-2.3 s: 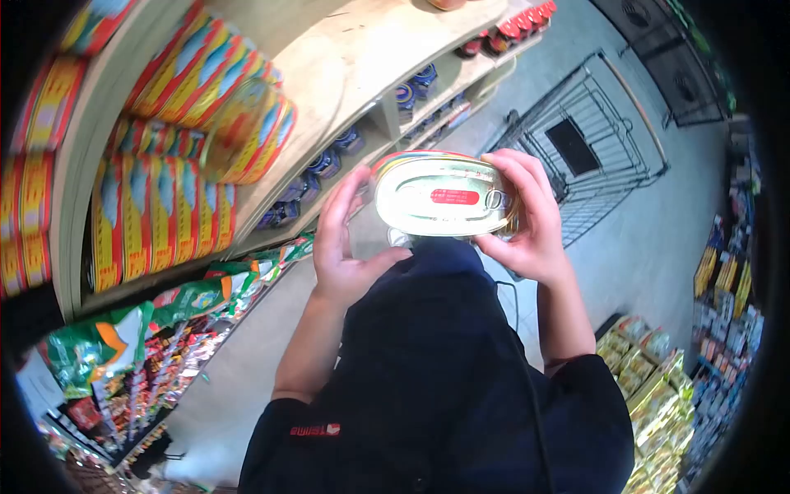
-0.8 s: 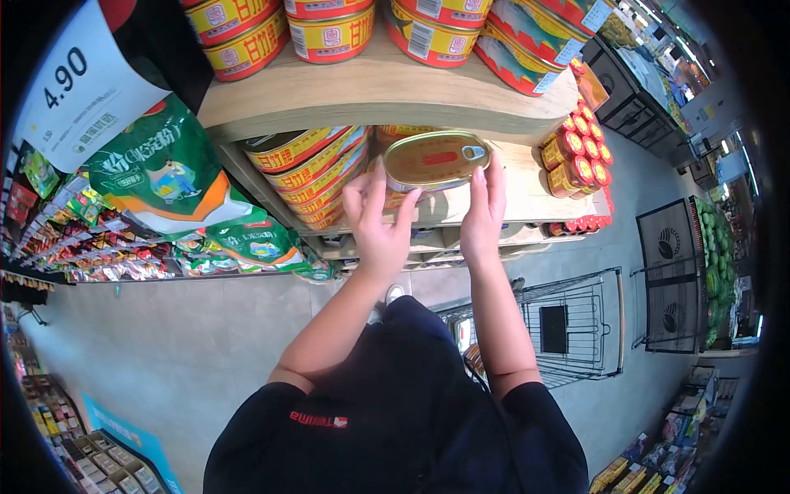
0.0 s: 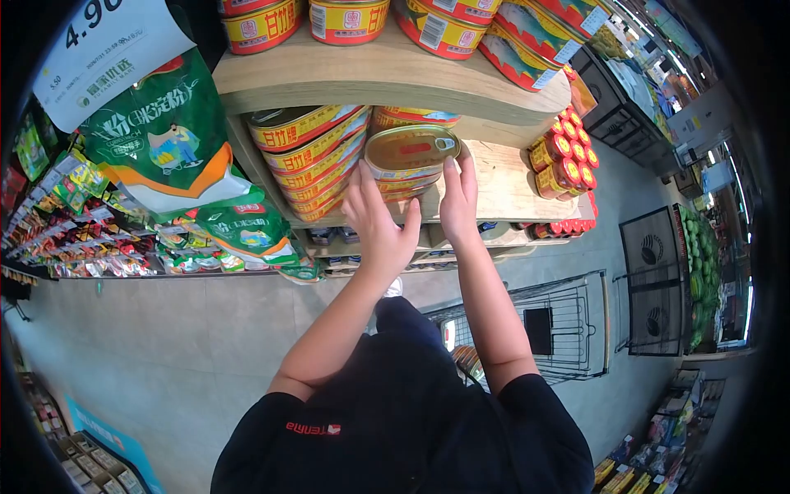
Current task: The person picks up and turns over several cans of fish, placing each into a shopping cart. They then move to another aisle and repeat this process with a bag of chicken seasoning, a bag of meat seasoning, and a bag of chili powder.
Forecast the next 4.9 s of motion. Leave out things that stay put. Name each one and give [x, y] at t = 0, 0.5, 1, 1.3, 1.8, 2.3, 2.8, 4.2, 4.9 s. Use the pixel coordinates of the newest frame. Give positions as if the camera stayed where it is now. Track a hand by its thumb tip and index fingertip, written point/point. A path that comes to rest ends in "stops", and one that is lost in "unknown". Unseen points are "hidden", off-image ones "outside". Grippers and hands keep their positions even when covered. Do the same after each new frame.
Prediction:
oval fish can with red and yellow label: hidden hidden [461, 329] [461, 329] [454, 329] [494, 339] [508, 272] [418, 209] [426, 139]
left hand: [416, 204]/[365, 162] [421, 207]/[366, 168] [408, 307]/[413, 281] [384, 327]/[387, 309] [401, 332]/[405, 317] [417, 338]/[424, 321] [464, 282]/[465, 232] [365, 235]/[349, 209] [428, 191]/[376, 135]
right hand: [449, 160]/[450, 138] [444, 182]/[456, 153] [484, 284]/[498, 277] [456, 337]/[463, 342] [443, 343]/[453, 342] [472, 349]/[485, 356] [505, 299]/[529, 266] [473, 241]/[482, 191] [497, 150]/[481, 122]

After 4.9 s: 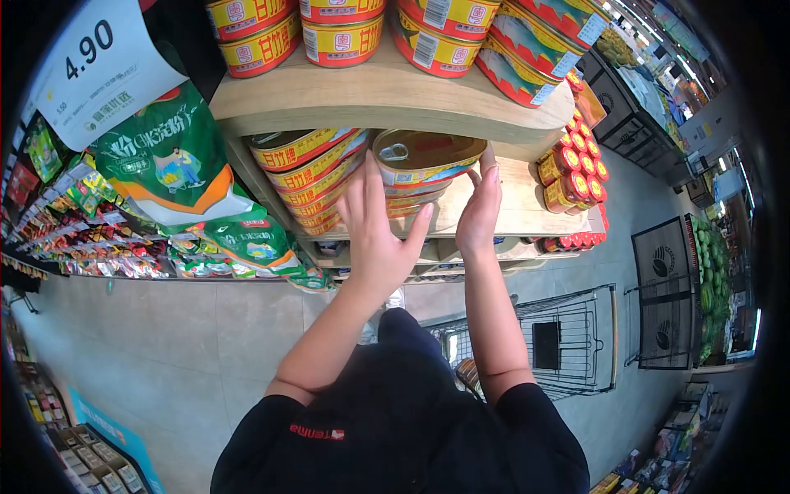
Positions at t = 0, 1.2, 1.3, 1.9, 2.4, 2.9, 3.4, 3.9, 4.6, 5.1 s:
oval fish can with red and yellow label: [474, 336] [474, 336] [474, 336] [474, 336] [474, 336] [474, 336] [474, 336] [449, 340] [495, 340] [448, 286]
left hand: [427, 210]/[374, 154] [425, 213]/[369, 162] [426, 213]/[370, 163] [415, 209]/[373, 158] [422, 212]/[372, 162] [423, 229]/[379, 182] [368, 327]/[369, 323] [395, 332]/[394, 328] [433, 317]/[437, 306] [428, 297]/[416, 243]
right hand: [498, 167]/[484, 137] [464, 165]/[469, 141] [461, 167]/[469, 142] [459, 171]/[471, 141] [459, 170]/[474, 140] [447, 190]/[472, 158] [488, 337]/[491, 335] [444, 354]/[459, 349] [482, 349]/[494, 352] [466, 307]/[498, 263]

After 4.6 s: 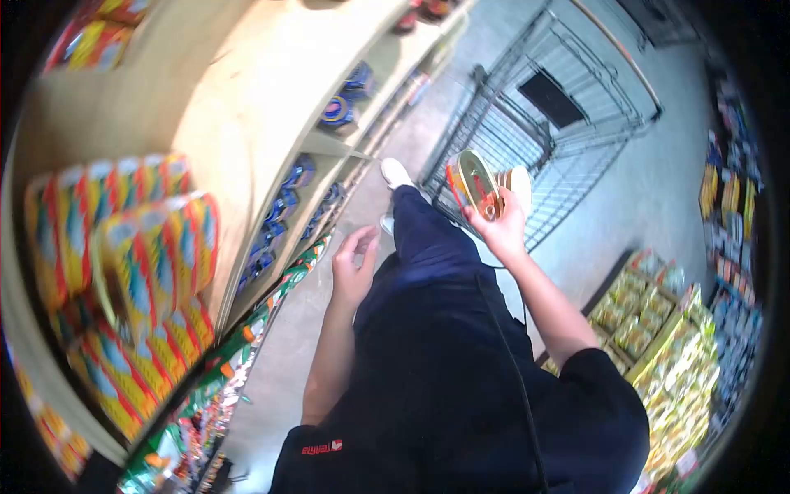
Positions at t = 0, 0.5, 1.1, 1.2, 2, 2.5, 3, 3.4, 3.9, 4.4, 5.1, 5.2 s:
oval fish can with red and yellow label: [474, 185] [265, 363] [219, 409] [215, 411] [195, 399] [180, 407] [104, 360] [108, 323] [113, 324] [115, 325] [115, 316] [105, 307]
left hand: [376, 245]/[370, 227] [285, 354]/[207, 357] [247, 393]/[190, 400] [244, 399]/[190, 395] [210, 408]/[191, 382] [225, 414]/[183, 414] [150, 383]/[113, 391] [151, 353]/[113, 365] [155, 341]/[114, 371] [159, 330]/[117, 367] [168, 327]/[120, 360] [181, 332]/[132, 363]
right hand: [468, 213]/[489, 196] [310, 355]/[241, 339] [265, 416]/[168, 403] [261, 419]/[164, 406] [244, 422]/[170, 398] [237, 416]/[160, 351] [127, 343]/[67, 267] [115, 275]/[77, 224] [123, 272]/[80, 236] [125, 281]/[82, 243] [146, 283]/[92, 226] [148, 287]/[93, 227]

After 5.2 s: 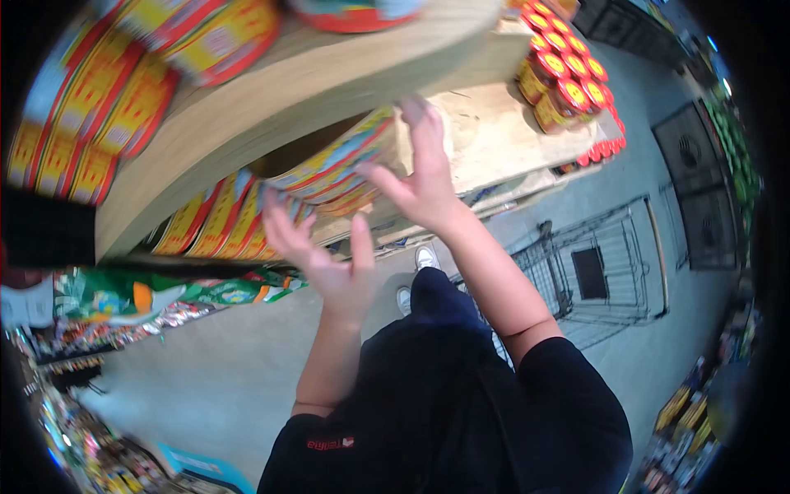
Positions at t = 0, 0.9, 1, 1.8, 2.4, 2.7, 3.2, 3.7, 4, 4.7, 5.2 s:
oval fish can with red and yellow label: hidden [538, 323] [537, 324] [476, 301] [380, 321] [368, 282] [383, 264] [321, 202] [308, 165] [301, 151] [299, 153]
left hand: [362, 220]/[279, 194] [459, 328]/[472, 307] [449, 335]/[461, 314] [440, 315]/[422, 272] [365, 324]/[315, 293] [355, 311]/[330, 278] [356, 296]/[336, 270] [337, 256]/[246, 225] [295, 200]/[222, 176] [327, 190]/[233, 163] [341, 196]/[239, 166]
right hand: [362, 169]/[403, 97] [519, 328]/[540, 337] [520, 327]/[538, 336] [480, 321]/[500, 275] [414, 342]/[424, 275] [411, 310]/[422, 229] [479, 257]/[444, 212] [443, 213]/[451, 132] [416, 132]/[420, 70] [393, 98]/[378, 74] [382, 103]/[370, 73]

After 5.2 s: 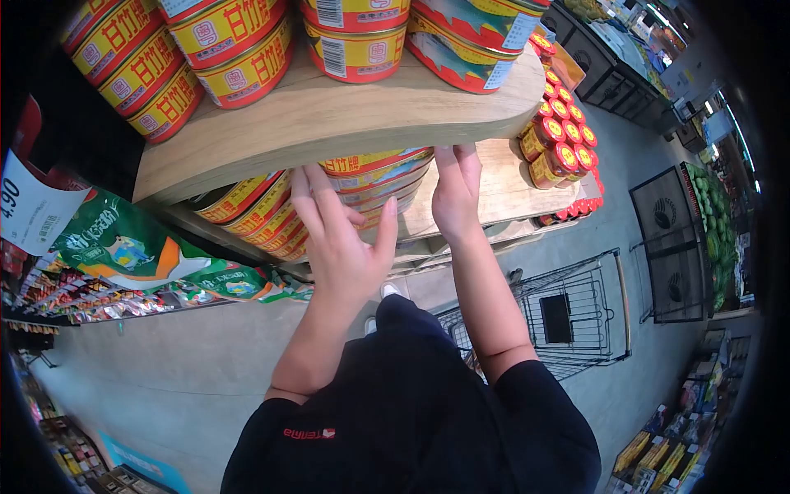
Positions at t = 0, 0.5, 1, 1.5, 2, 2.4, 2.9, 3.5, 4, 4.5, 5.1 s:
oval fish can with red and yellow label: [375, 161] [374, 159] [388, 139] stops
oval fish can with red and yellow label: hidden hidden hidden [503, 358] [499, 357] [532, 348] [564, 364] [501, 329] [459, 245] [445, 184] [436, 177]
left hand: [392, 205]/[311, 156] [392, 212]/[311, 164] [374, 278]/[358, 247] [430, 329]/[439, 315] [442, 359]/[455, 348] [487, 368]/[501, 352] [522, 354]/[544, 330] [452, 324]/[443, 273] [430, 277]/[411, 242] [466, 262]/[417, 224] [470, 249]/[422, 211]
right hand: [439, 139]/[432, 113] [428, 147]/[430, 141] [459, 261]/[458, 249] [478, 352]/[495, 352] [480, 363]/[497, 370] [517, 364]/[537, 356] [551, 382]/[581, 358] [501, 365]/[562, 330] [472, 261]/[509, 231] [470, 160]/[470, 152] [458, 155]/[455, 144]

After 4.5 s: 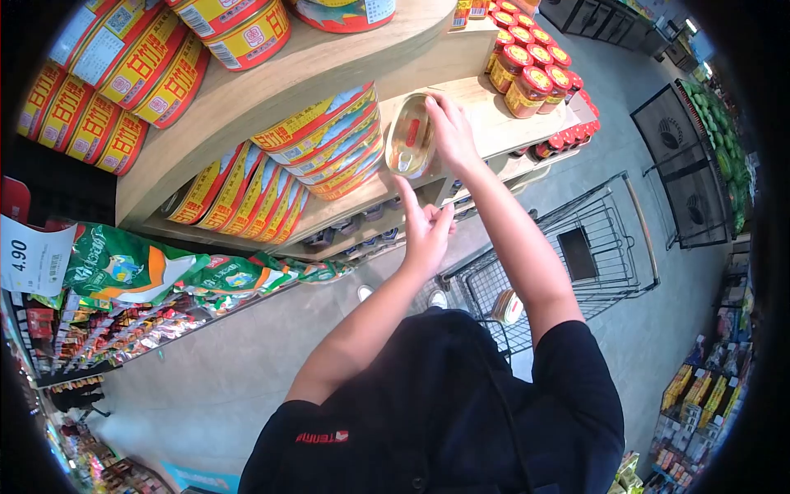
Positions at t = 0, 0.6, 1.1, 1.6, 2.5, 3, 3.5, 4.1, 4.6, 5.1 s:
oval fish can with red and yellow label: [509, 306] [509, 306] [509, 306] [511, 304] [490, 262] [431, 219] [403, 218] [396, 202] [398, 190] [444, 138]
left hand: [450, 206]/[394, 179] [452, 192]/[395, 165] [354, 312]/[352, 311] [414, 294]/[409, 294] [484, 278]/[486, 216] [415, 246]/[383, 185] [377, 250]/[333, 203] [369, 236]/[334, 193] [339, 209]/[352, 200] [448, 192]/[389, 148]
right hand: [428, 103]/[429, 96] [418, 102]/[416, 92] [500, 270]/[500, 268] [501, 313]/[519, 318] [509, 284]/[530, 256] [456, 246]/[468, 189] [424, 239]/[427, 174] [414, 226]/[439, 157] [443, 174]/[436, 150] [478, 113]/[463, 101]

